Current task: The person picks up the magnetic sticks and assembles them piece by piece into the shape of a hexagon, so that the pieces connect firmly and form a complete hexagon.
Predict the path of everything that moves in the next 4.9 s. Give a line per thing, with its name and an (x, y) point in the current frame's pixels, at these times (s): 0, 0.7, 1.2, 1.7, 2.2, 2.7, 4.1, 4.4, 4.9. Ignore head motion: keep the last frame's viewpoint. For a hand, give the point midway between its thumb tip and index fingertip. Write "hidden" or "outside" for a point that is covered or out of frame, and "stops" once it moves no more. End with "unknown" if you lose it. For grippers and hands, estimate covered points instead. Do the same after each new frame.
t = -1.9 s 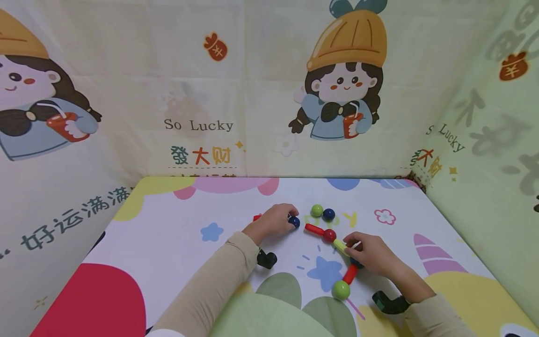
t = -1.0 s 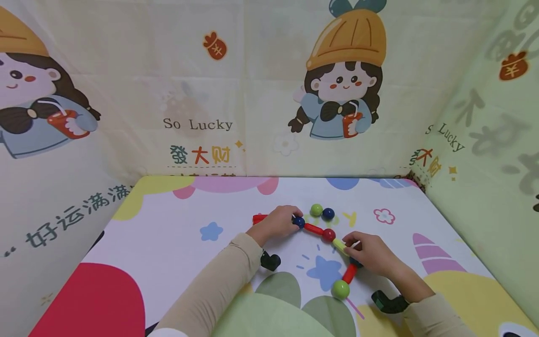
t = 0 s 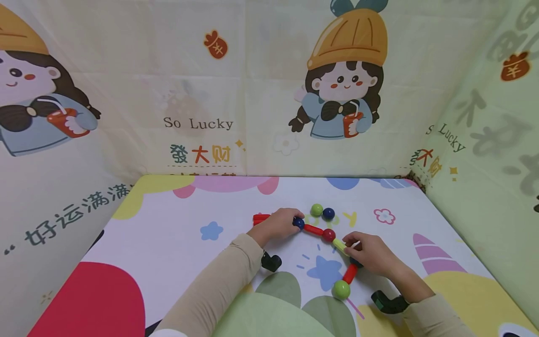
magnetic stick and ball chain: (340, 246) (345, 249) (347, 251) (348, 251) (349, 253) (352, 256) (359, 272) stops
dark blue magnetic ball: (299, 223) (304, 225) (308, 226) (308, 227) (307, 227) (311, 228) (322, 233) (325, 234) (328, 237)
red magnetic stick: hidden (261, 229) (261, 229) (261, 229) (262, 228) (263, 227) (300, 225) (308, 229) (312, 232)
left hand: (302, 225) (307, 228) (311, 228) (304, 223) (281, 223) (264, 230) (302, 229) (311, 232) (313, 235)
right hand: (344, 252) (349, 254) (349, 256) (346, 247) (338, 242) (341, 243) (351, 256) stops

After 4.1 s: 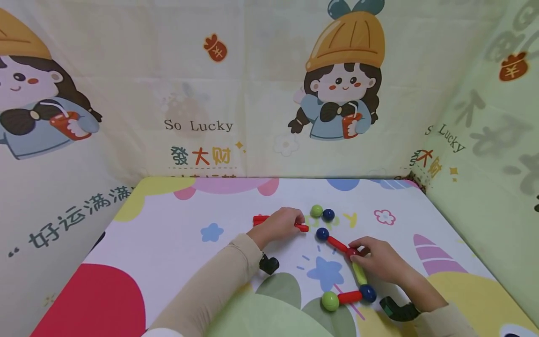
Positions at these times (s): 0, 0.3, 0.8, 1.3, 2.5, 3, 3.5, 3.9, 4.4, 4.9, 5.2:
dark blue magnetic ball: (328, 214) (328, 214) (328, 214) (328, 214) (330, 214) (329, 216) (323, 216) (318, 215) (309, 218) (298, 221) (295, 225)
green magnetic ball: (317, 212) (317, 212) (317, 212) (317, 212) (317, 212) (320, 205) (321, 197) stops
red magnetic stick: (299, 227) (308, 230) (311, 233) stops
left hand: (302, 230) (310, 233) (312, 236) (312, 238) (326, 223) (330, 219) (328, 219) (321, 218) (311, 220) (298, 223) (296, 228)

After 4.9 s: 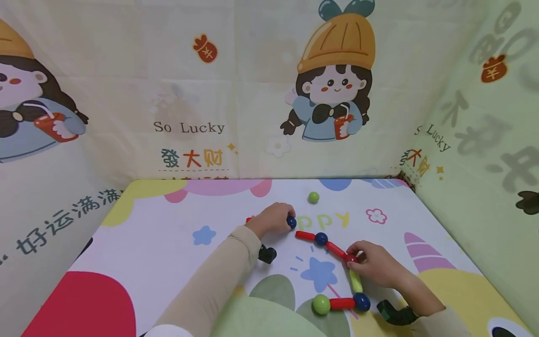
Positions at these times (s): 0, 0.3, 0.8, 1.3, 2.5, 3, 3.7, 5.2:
magnetic stick and ball chain: (355, 280) (355, 280) (355, 280) (355, 279) (355, 278) (356, 278) (357, 277) (368, 298)
dark blue magnetic ball: (321, 240) (321, 240) (321, 240) (321, 240) (321, 240) (323, 239) (326, 239) (348, 247)
dark blue magnetic ball: (291, 223) (288, 226) (288, 229) (287, 229) (289, 231) (290, 231) (295, 234) (317, 233)
red magnetic stick: (305, 236) (305, 236) (305, 236) (305, 236) (305, 237) (307, 237) (310, 237) (333, 241)
left hand: (292, 225) (289, 229) (290, 233) (288, 232) (291, 235) (292, 235) (297, 238) (303, 221)
right hand: (348, 264) (348, 264) (345, 262) (335, 253) (324, 245) (321, 244) (322, 241) (344, 251)

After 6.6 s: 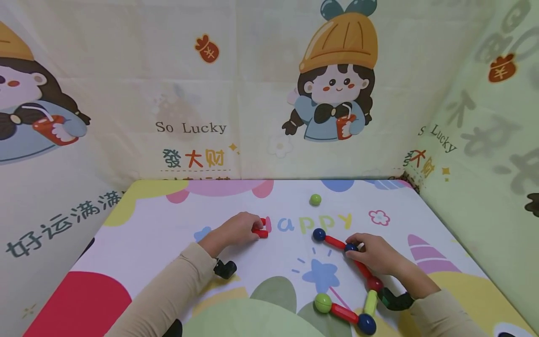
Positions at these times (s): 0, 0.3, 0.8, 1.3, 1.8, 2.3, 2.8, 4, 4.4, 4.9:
green magnetic ball: (315, 199) (315, 199) (315, 199) (315, 199) (315, 199) (315, 199) (315, 199) (305, 211) (297, 219) (287, 232)
red magnetic stick: (260, 233) (272, 235) (299, 232) (306, 234) (307, 234) stops
left hand: (259, 237) (272, 240) (300, 237) (306, 237) (308, 238) (309, 242) (311, 227) (304, 206) (300, 221) (291, 237)

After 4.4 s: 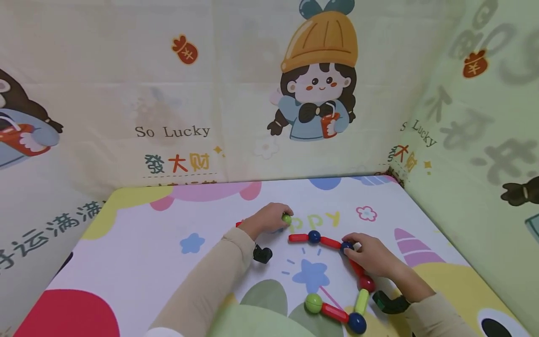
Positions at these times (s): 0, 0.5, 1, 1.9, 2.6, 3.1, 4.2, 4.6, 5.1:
green magnetic ball: (286, 220) (276, 234) (281, 239) (283, 239) (283, 239) (283, 239) (283, 239) (283, 242) (286, 247)
red magnetic stick: (239, 225) (239, 225) (239, 225) (239, 225) (247, 226) (252, 234) (272, 248) (276, 252) (280, 266)
left hand: (289, 222) (281, 239) (285, 241) (278, 234) (250, 228) (254, 239) (273, 251) (277, 256) (282, 254)

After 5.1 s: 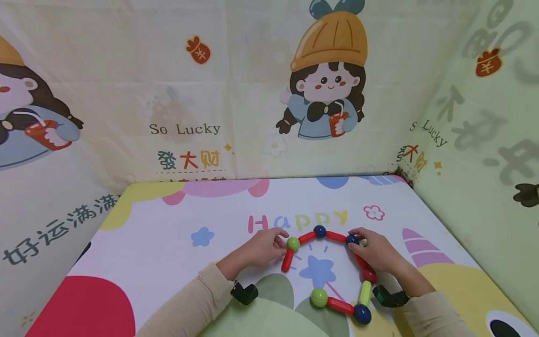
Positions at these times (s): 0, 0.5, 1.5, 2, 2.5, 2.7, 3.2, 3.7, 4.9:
magnetic stick and ball chain: (365, 293) (365, 293) (365, 293) (362, 290) (362, 286) (358, 267) (337, 238) (330, 231) (318, 231)
dark blue magnetic ball: (352, 241) (352, 241) (352, 241) (353, 241) (350, 238) (339, 229) (300, 214) (288, 220) (279, 218)
dark blue magnetic ball: (319, 231) (319, 231) (319, 231) (319, 232) (317, 231) (309, 226) (280, 231) hidden (277, 245)
green magnetic ball: (293, 243) (293, 245) (296, 248) (298, 250) (296, 249) (293, 248) (286, 262) (296, 276) (291, 279)
red magnetic stick: (335, 237) (335, 237) (335, 237) (336, 237) (333, 235) (324, 227) (290, 222) (283, 232) (278, 229)
red magnetic stick: (307, 237) (307, 237) (308, 240) (309, 241) (308, 240) (301, 237) (281, 241) (287, 261) (283, 261)
red magnetic stick: (287, 260) (287, 261) (299, 265) (304, 269) (305, 267) (303, 265) (304, 266) (314, 272) (310, 278)
left hand: (289, 249) (297, 247) (299, 251) (301, 254) (300, 255) (296, 253) (289, 265) (286, 261) (279, 247)
right hand: (350, 243) (340, 255) (316, 300) (312, 293) (323, 295) (325, 288) (337, 258) (345, 242) (327, 243)

